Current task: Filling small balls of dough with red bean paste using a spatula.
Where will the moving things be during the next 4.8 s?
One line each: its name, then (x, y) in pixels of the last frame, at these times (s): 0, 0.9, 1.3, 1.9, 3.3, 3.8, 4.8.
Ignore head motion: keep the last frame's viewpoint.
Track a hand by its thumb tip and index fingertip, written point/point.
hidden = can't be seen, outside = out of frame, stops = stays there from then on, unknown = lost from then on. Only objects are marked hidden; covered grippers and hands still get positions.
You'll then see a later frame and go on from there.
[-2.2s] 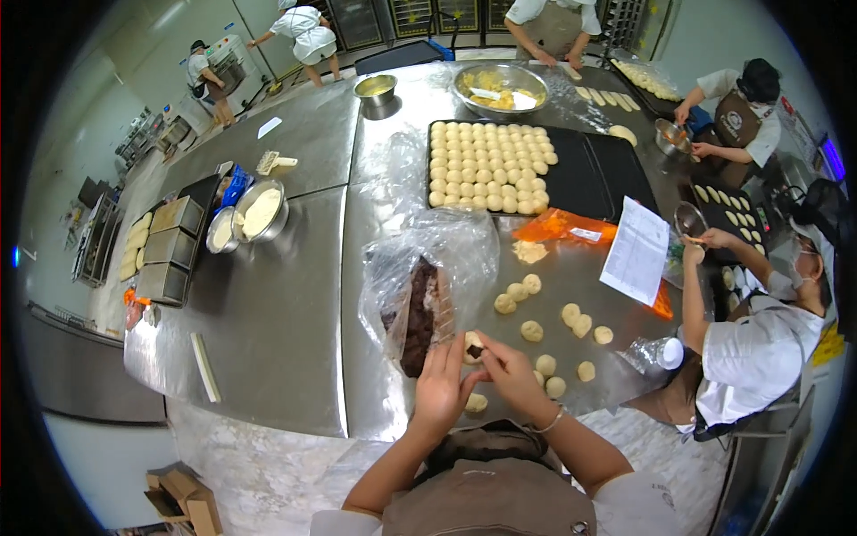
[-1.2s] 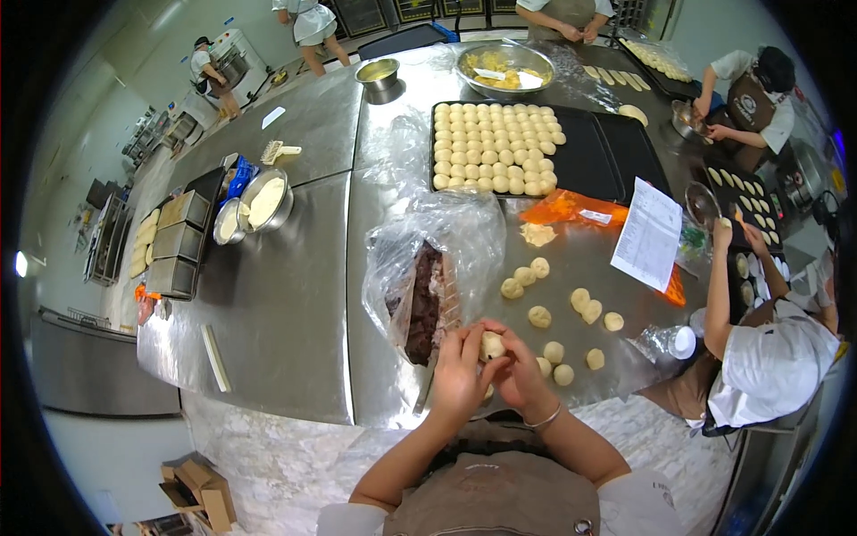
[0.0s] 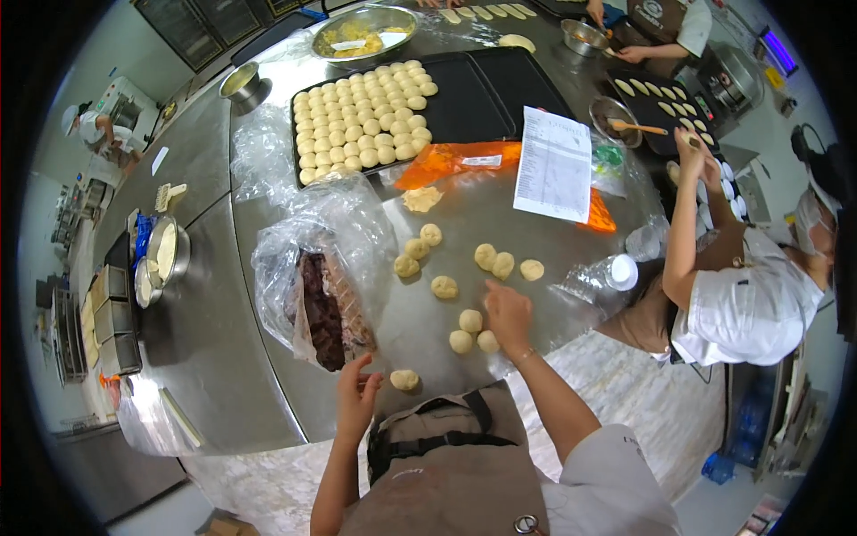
metal spatula: (347, 388) (347, 388) (347, 388) (339, 388) (319, 375) (357, 375) (326, 376)
small dough ball: hidden (437, 350) (408, 355) (413, 359) (392, 351) (405, 343) (341, 357)
left hand: (376, 375)/(368, 357) (432, 360)/(431, 344) (392, 363)/(398, 353) (351, 406)/(346, 398) (335, 387)/(333, 383) (368, 378)/(380, 375) (345, 413)/(324, 379)
right hand: (492, 298)/(495, 290) (444, 358)/(444, 331) (418, 360)/(413, 349) (411, 363)/(409, 352) (392, 356)/(389, 343) (407, 343)/(402, 338) (350, 362)/(341, 345)

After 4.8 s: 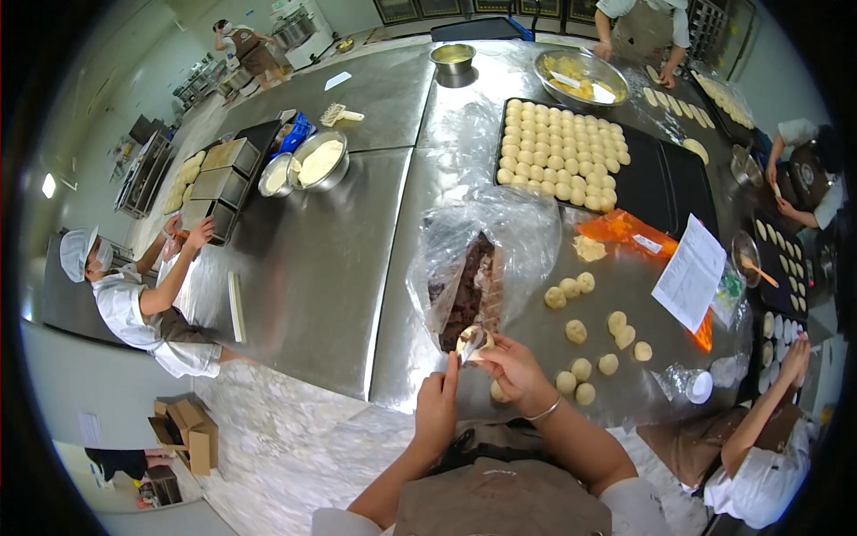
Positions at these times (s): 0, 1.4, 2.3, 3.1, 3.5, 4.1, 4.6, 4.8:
small dough ball: (474, 343) (508, 352) (507, 341) (512, 351) (508, 351) (488, 364) (483, 377) (486, 379)
left hand: (447, 392)/(455, 355) (460, 365)/(464, 365) (472, 366)/(465, 341) (507, 363)/(508, 336) (501, 352)/(500, 335) (468, 358)/(478, 356) (465, 373)/(476, 371) (468, 374)/(478, 372)
right hand: (482, 352)/(478, 334) (519, 357)/(512, 345) (522, 332)/(511, 328) (527, 335)/(507, 329) (529, 349)/(511, 337) outside outside outside

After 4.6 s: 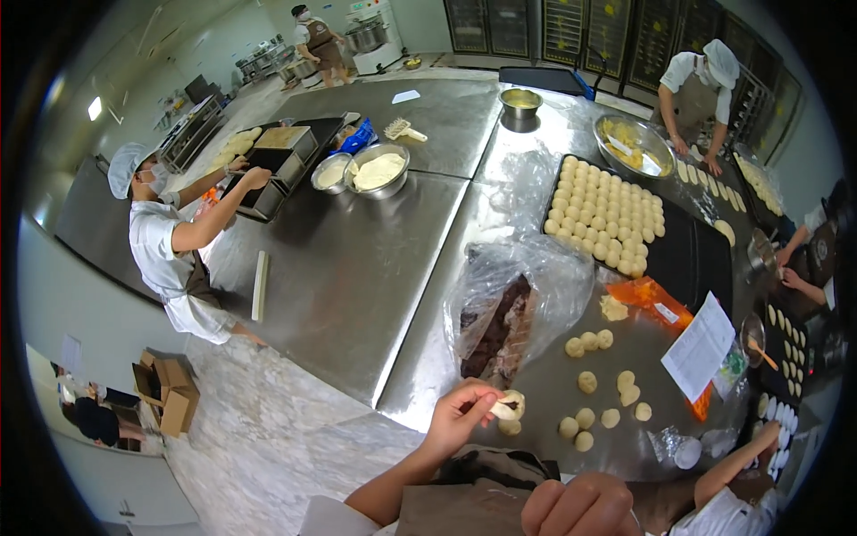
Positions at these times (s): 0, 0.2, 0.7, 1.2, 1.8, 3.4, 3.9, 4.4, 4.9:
small dough ball: (508, 405) (510, 407) (517, 409) (514, 415) (516, 393) hidden hidden (537, 402) (548, 423)
left hand: (492, 398)/(501, 398) (494, 400)/(504, 400) (501, 402)/(509, 403) (502, 409)/(510, 401) (524, 393)/(517, 376) (541, 401)/(536, 380) (545, 397)/(546, 395) (525, 396)/(528, 380) (543, 425)/(549, 419)
right hand: outside outside outside (534, 399)/(517, 384) (540, 361)/(506, 351) (547, 378)/(537, 372) (543, 386)/(537, 377) (550, 381)/(531, 382) (561, 408)/(544, 406)

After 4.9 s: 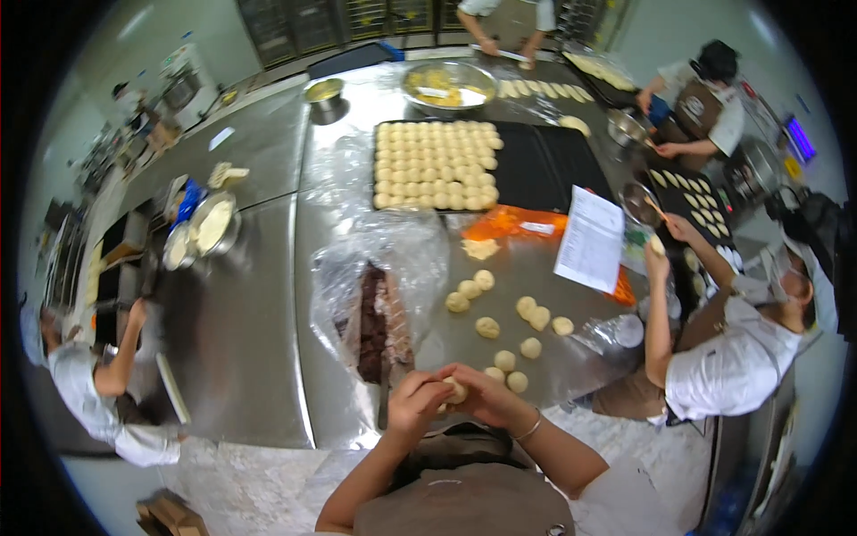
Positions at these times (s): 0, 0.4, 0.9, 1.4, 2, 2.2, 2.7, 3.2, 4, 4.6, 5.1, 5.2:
metal spatula: (384, 395) (384, 395) (384, 395) (384, 395) (340, 391) (342, 389) (366, 372) (372, 386) (365, 396) hidden hidden hidden
small dough ball: (453, 390) (547, 368) (540, 368) stops
small dough ball: hidden (436, 401) (433, 402) (425, 393) (440, 379) (434, 379) (446, 373) (427, 368) (410, 349) (409, 368) (404, 361) (404, 360)
left hand: (450, 393)/(450, 386) (411, 397)/(406, 377) (440, 400)/(426, 388) (411, 398)/(408, 385) (379, 411)/(372, 399) (375, 412)/(369, 402) (390, 400)/(387, 396) (398, 410)/(406, 399) (380, 426)/(372, 398) (415, 380)/(401, 355) (408, 374)/(395, 351) (411, 371)/(398, 351)
right hand: (461, 368)/(444, 374) (542, 371)/(547, 357) (462, 390)/(460, 380) (435, 393)/(430, 386) (445, 384)/(437, 372) (440, 382)/(434, 371) (451, 368)/(447, 364) (429, 366)/(429, 361) (424, 339)/(412, 333) (413, 365)/(406, 355) (424, 348)/(404, 350) (428, 354)/(412, 350)

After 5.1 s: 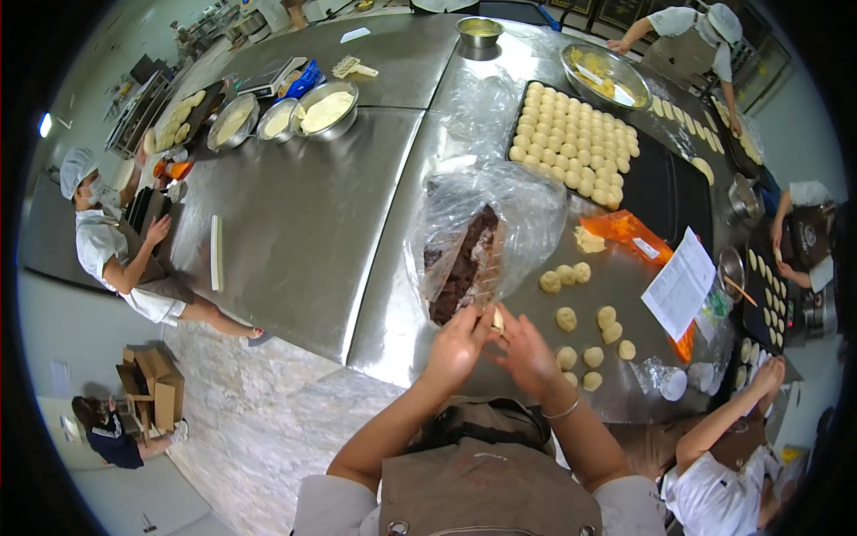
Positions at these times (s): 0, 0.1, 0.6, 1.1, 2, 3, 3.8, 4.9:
metal spatula: hidden hidden hidden hidden (468, 322) (426, 326) (459, 330) (469, 338)
small dough ball: (497, 320) (497, 319) (510, 329) (533, 332) hidden (615, 380) stops
small dough ball: (625, 350) (625, 350) (625, 350) (625, 350) (625, 350) (567, 342) (504, 334) (494, 323)
left hand: (491, 334)/(492, 307) (497, 332)/(496, 308) (516, 339)/(517, 315) (529, 346)/(531, 321) (474, 353)/(478, 340) (419, 347)/(420, 336) (468, 346)/(467, 348) (439, 378)/(458, 346)
right hand: (521, 316)/(495, 308) (522, 323)/(502, 312) (522, 316)/(502, 306) (551, 316)/(518, 322) (612, 371)/(619, 366) (570, 345)/(570, 335) (507, 337)/(506, 327) (508, 330)/(499, 318)

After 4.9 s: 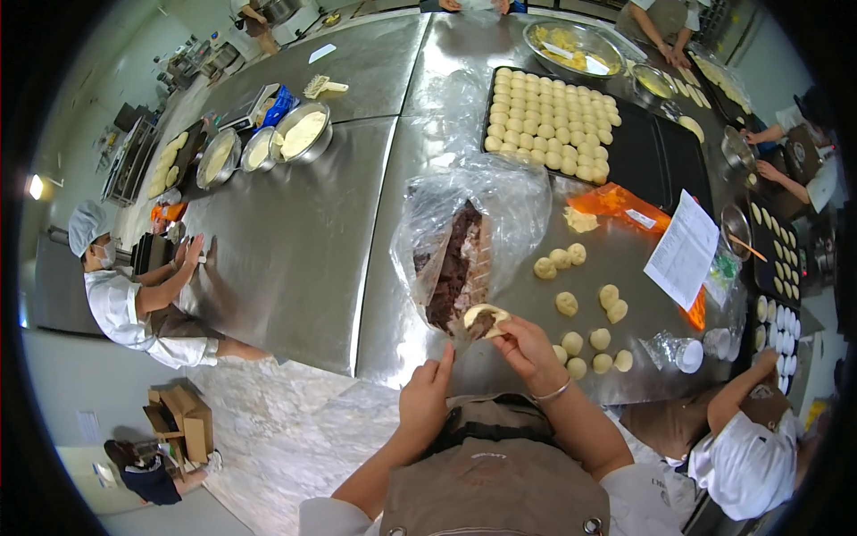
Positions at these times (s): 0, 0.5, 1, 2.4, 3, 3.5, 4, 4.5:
metal spatula: (466, 338) (466, 317) (445, 337) (445, 337) (445, 337) (445, 337) (445, 337) hidden
small dough ball: (485, 320) (495, 325) (492, 321) (510, 338) (529, 346) (625, 332) (636, 334) (649, 335)
clump of dough pieces: (612, 303) (612, 303) (612, 303) (612, 303) (612, 303) (612, 303) (607, 304) (541, 323)
left hand: (437, 382)/(450, 348) (485, 351)/(471, 309) (496, 339)/(497, 312) (516, 350)/(522, 319) (507, 352)/(511, 328) (457, 350)/(457, 335) (430, 356)/(434, 349) (484, 314)/(506, 318)
right hand: (501, 326)/(491, 314) (509, 317)/(500, 307) (510, 316)/(495, 302) (529, 298)/(500, 316) (527, 335)/(520, 328) (617, 331)/(627, 325) (604, 315)/(613, 308) (546, 325)/(536, 313)

